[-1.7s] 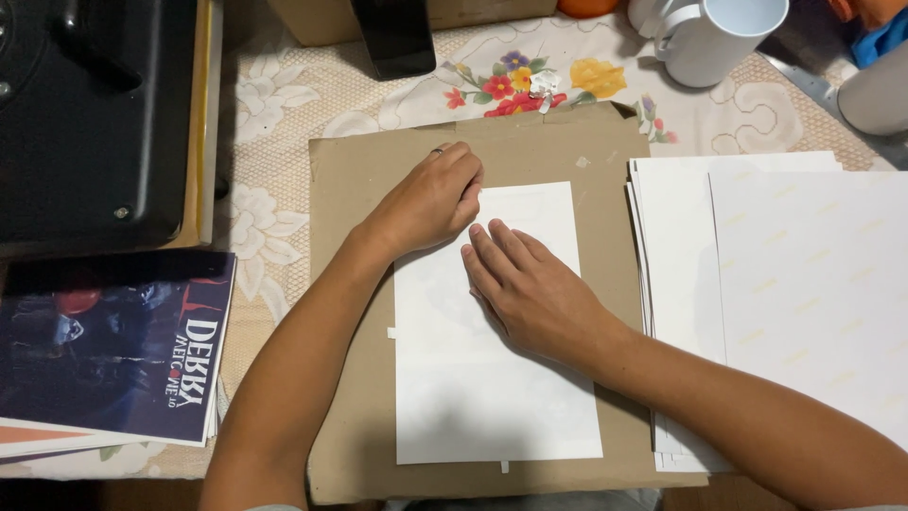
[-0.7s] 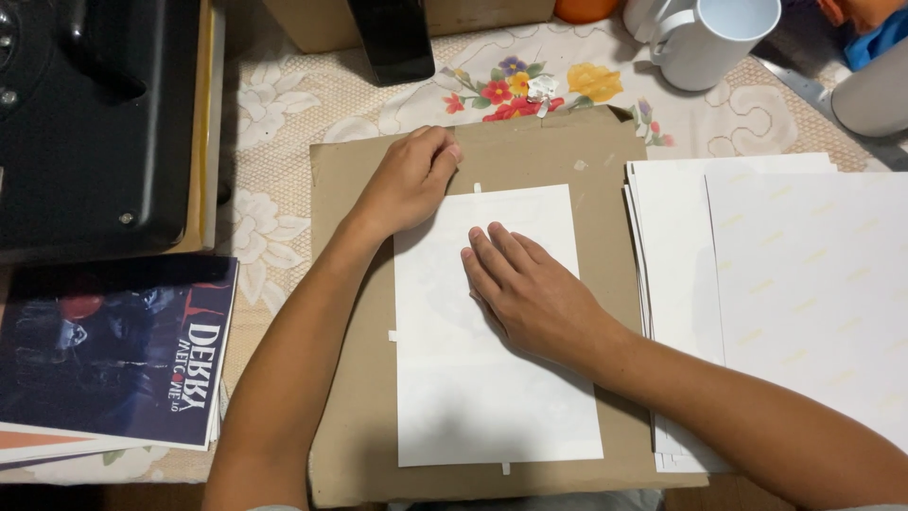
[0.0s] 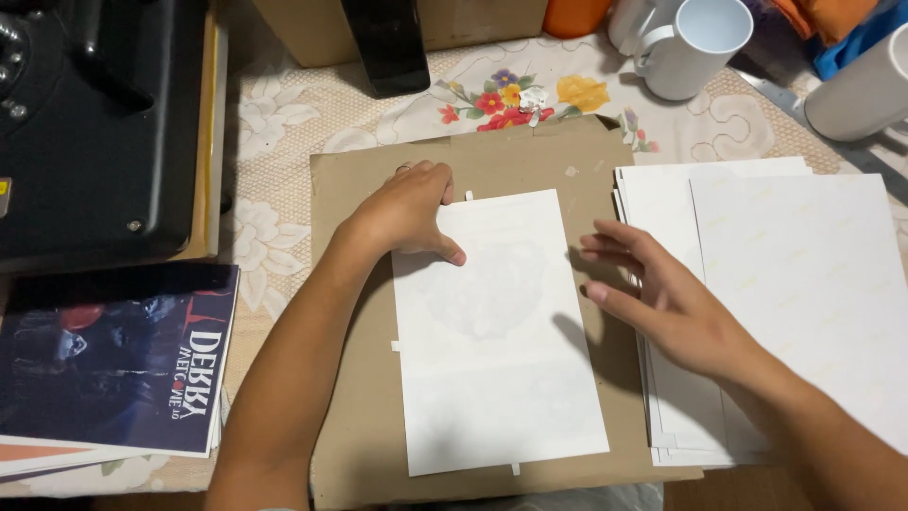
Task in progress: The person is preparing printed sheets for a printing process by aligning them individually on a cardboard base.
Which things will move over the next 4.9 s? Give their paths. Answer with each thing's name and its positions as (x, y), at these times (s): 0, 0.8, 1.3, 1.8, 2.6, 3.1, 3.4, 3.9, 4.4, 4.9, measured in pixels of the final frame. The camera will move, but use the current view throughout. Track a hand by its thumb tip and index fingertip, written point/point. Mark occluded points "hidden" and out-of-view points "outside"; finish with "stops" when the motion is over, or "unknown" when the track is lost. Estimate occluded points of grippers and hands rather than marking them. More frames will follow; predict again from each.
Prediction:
white taped printed sheets: (492, 329) (456, 264) (480, 291) (488, 307) stops
small white tape strip: (396, 345) (380, 383) (506, 403) stops
left hand: (457, 261)/(445, 208) (375, 213)/(363, 204) (344, 336)/(330, 296) (368, 258)/(345, 216) (465, 216)/(472, 223) (469, 227)/(476, 228) (470, 225)/(472, 230) (470, 211)/(468, 224) stops
right hand: (586, 293)/(596, 224) (620, 355)/(625, 272) (617, 259)/(617, 198) (599, 224)/(599, 170) (499, 311)/(464, 268) stops

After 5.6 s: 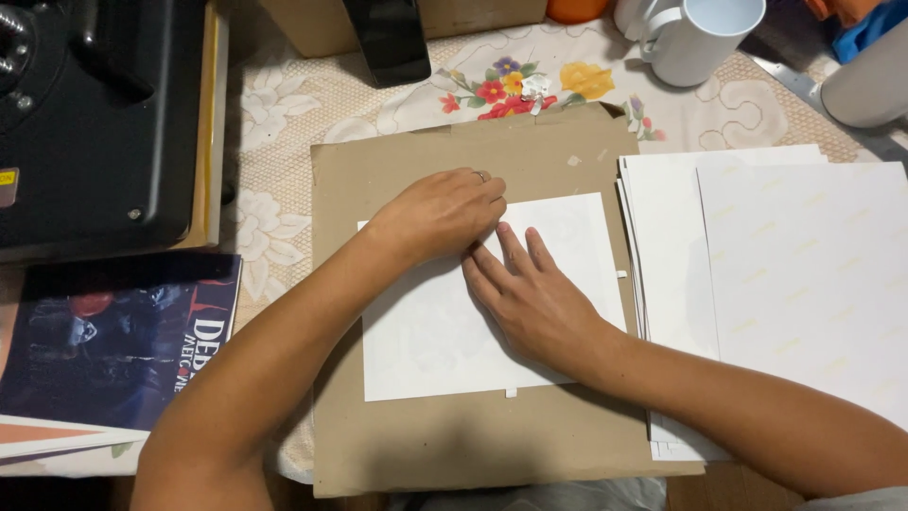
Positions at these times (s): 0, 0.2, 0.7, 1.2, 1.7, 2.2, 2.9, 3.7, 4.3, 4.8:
left hand: (471, 205)/(481, 216) (473, 206)/(479, 213) (479, 203)/(477, 211) (482, 208)/(476, 213) (485, 208)/(479, 213) (478, 211)/(477, 216) (480, 206)/(473, 209) (471, 202)/(474, 208) (477, 204)/(476, 208) (464, 251)/(459, 204)
right hand: (499, 307)/(465, 263) (499, 309)/(465, 265) (499, 308)/(463, 265) (500, 308)/(465, 264) (500, 308)/(464, 263) (501, 307)/(464, 263) (502, 307)/(464, 262) (502, 310)/(465, 263) (502, 310)/(465, 262) (512, 260)/(498, 226)

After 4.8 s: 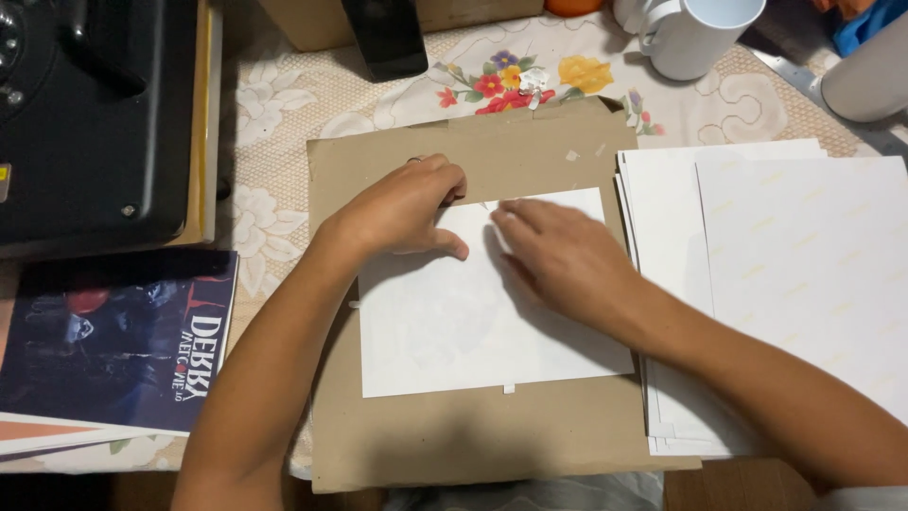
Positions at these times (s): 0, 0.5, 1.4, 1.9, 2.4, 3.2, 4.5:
white taped printed sheets: (490, 292) (490, 291) (483, 220) (475, 236) (476, 256) stops
small white tape strip: (509, 387) (504, 390) (484, 253) (468, 148) (472, 168) stops
left hand: (463, 246)/(457, 199) (459, 262)/(454, 211) (400, 287)/(426, 297) (469, 310)/(471, 308) (457, 337)/(467, 331) (446, 170)/(442, 180) (453, 164)/(449, 180)
right hand: (510, 256)/(496, 221) (546, 229)/(557, 178) (742, 321)/(698, 272) (579, 290)/(581, 298) (577, 344)/(564, 333) (451, 254)/(453, 205) (447, 250)/(450, 208)

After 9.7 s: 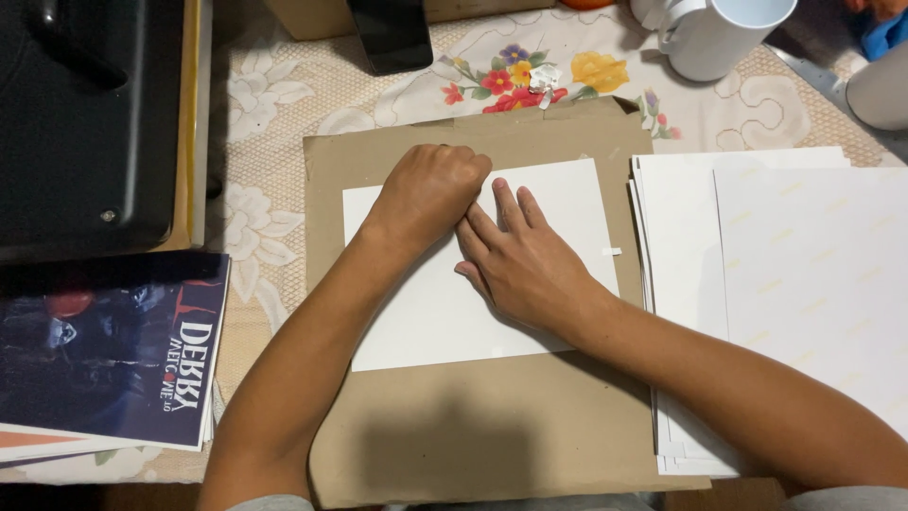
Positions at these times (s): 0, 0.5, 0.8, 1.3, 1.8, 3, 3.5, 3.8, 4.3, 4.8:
left hand: (466, 167)/(464, 191) (464, 164)/(458, 189) (467, 167)/(462, 192) (467, 169)/(466, 192) (468, 164)/(461, 187) (463, 176)/(463, 185) (473, 170)/(465, 176) (480, 173)/(466, 177) (479, 167)/(469, 177) (473, 149)/(460, 161)

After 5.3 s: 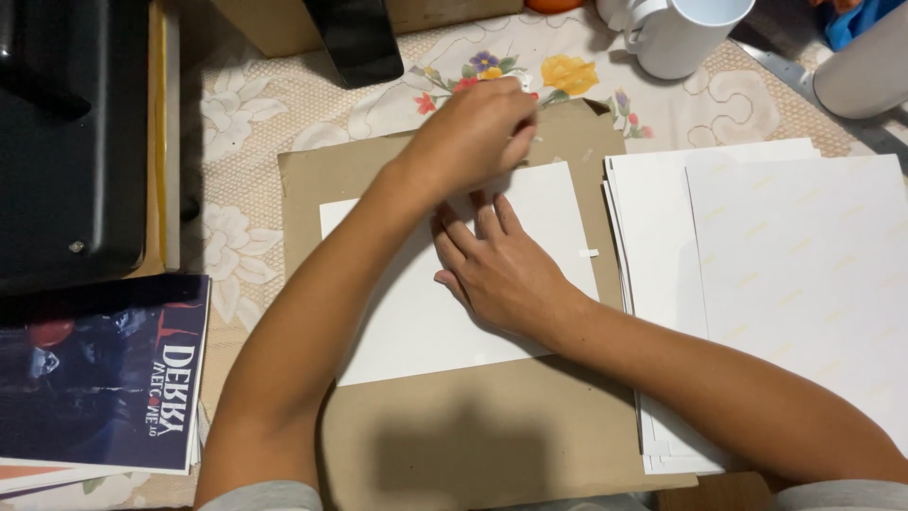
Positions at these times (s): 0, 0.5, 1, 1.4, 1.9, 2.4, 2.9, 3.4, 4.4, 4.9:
white taped printed sheets: (457, 273) (457, 273) (457, 273) (457, 273) (457, 273) (466, 269) (473, 270) (467, 270) (464, 263) (446, 224)
small white tape strip: (473, 140) (493, 115) (511, 93) (517, 86) stops
left hand: (524, 130)/(517, 137) (549, 42)/(529, 49) (493, 82)/(489, 101) (448, 75)/(482, 52) (311, 308)/(303, 286) (389, 402)/(323, 328) (379, 372)/(336, 330) (386, 389)/(339, 333) (356, 355)/(337, 310) (309, 310)/(290, 249)
right hand: (435, 273)/(439, 217) (437, 275)/(437, 219) (437, 275)/(435, 219) (438, 275)/(435, 218) (455, 251)/(451, 199) (509, 224)/(536, 166) (510, 201)/(570, 180) (505, 210)/(543, 179) (509, 208)/(531, 172) (523, 168)/(531, 154)

